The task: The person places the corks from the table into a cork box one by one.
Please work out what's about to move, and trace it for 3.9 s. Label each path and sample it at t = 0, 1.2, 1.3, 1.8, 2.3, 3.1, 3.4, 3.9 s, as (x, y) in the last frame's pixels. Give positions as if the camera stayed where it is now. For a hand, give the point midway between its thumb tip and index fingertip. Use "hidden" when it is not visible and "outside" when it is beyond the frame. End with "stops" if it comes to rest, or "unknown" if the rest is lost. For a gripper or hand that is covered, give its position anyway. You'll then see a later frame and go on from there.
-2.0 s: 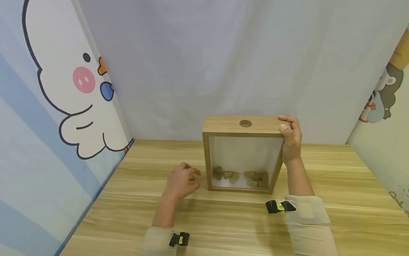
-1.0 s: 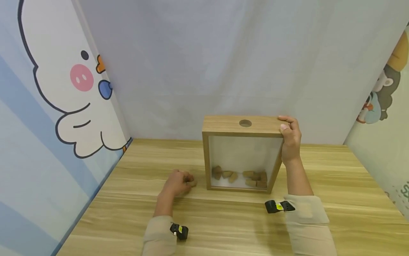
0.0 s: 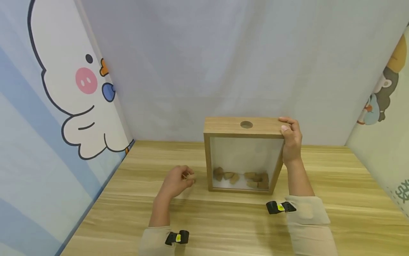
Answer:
light tan cork: (190, 177) (204, 155) (205, 152) (215, 140) (229, 120) (246, 108) (246, 112) hidden
left hand: (192, 175) (204, 157) (205, 153) (214, 142) (228, 124) (243, 111) (242, 116) (243, 115)

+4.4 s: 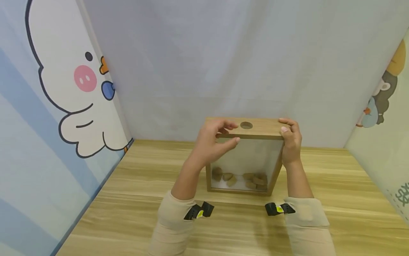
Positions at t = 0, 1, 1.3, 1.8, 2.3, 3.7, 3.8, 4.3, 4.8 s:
long pale cork: hidden hidden hidden (188, 176) (183, 175) (179, 178) (179, 178) (186, 175) (189, 167)
left hand: (234, 133) (213, 168) (205, 171) (192, 174) (186, 174) (179, 176) (180, 176) (188, 173) (191, 165)

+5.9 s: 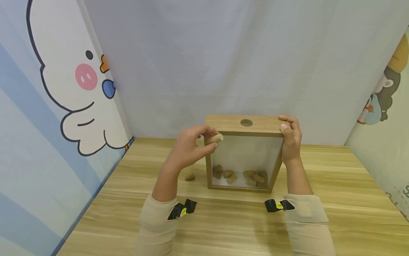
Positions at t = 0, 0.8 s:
long pale cork: (215, 139) (233, 112)
left hand: (214, 140) (232, 113)

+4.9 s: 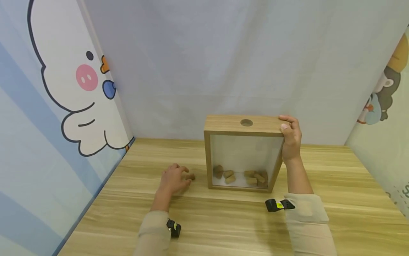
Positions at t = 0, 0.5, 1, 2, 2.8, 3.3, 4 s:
brown cork: (190, 177) (190, 177) (190, 181) (207, 163) (232, 128) (241, 112) (242, 155)
left hand: (189, 174) (190, 176) (190, 178) (208, 161) (231, 127) (239, 114) (241, 117)

